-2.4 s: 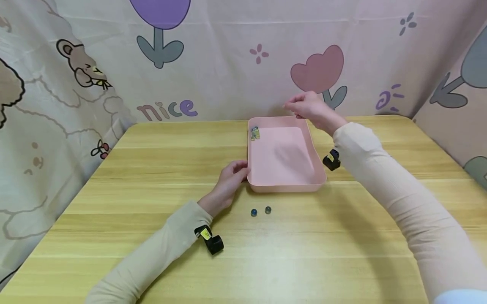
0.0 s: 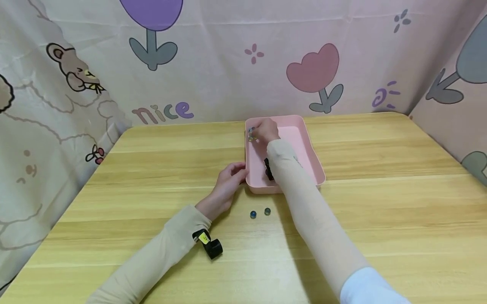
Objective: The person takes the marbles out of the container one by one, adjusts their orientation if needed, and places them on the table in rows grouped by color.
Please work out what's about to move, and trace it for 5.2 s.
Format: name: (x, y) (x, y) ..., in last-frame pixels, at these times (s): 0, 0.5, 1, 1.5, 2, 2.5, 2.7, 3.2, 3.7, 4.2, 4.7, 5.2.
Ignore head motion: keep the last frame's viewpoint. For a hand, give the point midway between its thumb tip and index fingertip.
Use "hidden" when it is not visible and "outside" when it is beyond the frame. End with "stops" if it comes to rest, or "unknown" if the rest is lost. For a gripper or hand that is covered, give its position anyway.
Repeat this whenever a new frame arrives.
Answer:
dark blue glass marble: hidden hidden hidden hidden (253, 129) (254, 129) (255, 129) (258, 126) (263, 124) (265, 119) (267, 125) (268, 122)
right hand: (248, 134) (248, 136) (246, 138) (246, 139) (247, 136) (252, 132) (253, 133) (255, 126) (258, 124) (262, 120) stops

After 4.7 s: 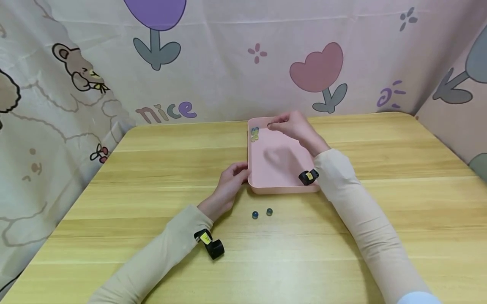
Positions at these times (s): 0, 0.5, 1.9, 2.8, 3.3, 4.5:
dark blue glass marble: (269, 125) (270, 122) (280, 132) (285, 143) (287, 149) (292, 190)
right hand: (266, 126) (265, 123) (276, 132) (281, 145) (284, 150) (290, 195)

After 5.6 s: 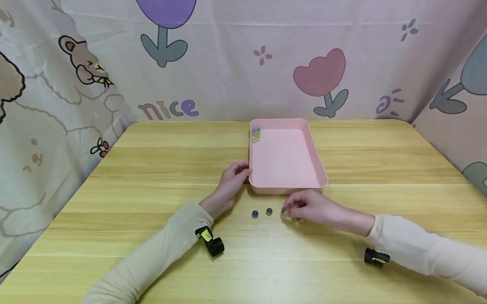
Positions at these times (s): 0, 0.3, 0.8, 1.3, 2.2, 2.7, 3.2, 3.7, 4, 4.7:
right hand: (282, 216) (280, 216) (279, 215) (279, 216) (279, 216) (283, 217) (294, 215) (286, 177) (278, 145) (261, 122)

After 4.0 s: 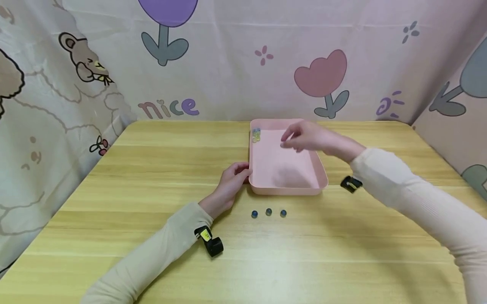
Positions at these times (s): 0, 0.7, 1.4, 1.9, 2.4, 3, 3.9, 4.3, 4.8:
blue-green glass marble: (258, 130) (258, 130) (258, 130) (257, 132) (258, 131) (258, 125) (261, 120) (268, 118) (268, 128)
right hand: (278, 145) (262, 122) (255, 127) (254, 125) (255, 126) (256, 125) (256, 121) (264, 120) (265, 131)

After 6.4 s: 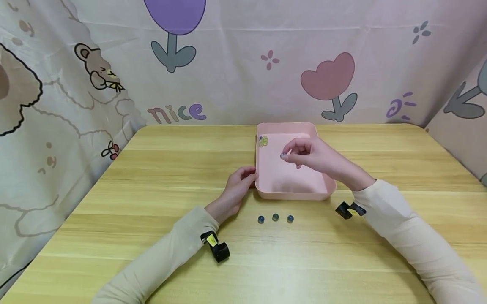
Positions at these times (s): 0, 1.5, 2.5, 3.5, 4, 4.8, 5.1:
blue-green glass marble: (282, 156) (298, 187) (299, 192) (305, 214) stops
right hand: (280, 159) (296, 191) (299, 198) (303, 220) stops

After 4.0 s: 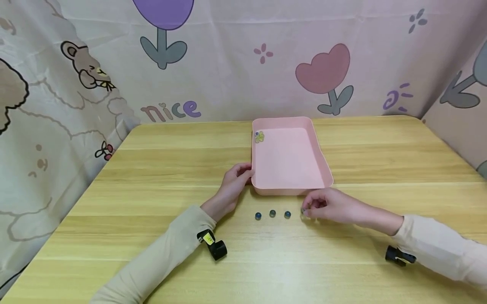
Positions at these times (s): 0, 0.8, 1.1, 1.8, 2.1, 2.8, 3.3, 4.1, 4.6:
right hand: (302, 216) (300, 218) (299, 218) (299, 219) (300, 218) (307, 214) (314, 211) (297, 145) (273, 122)

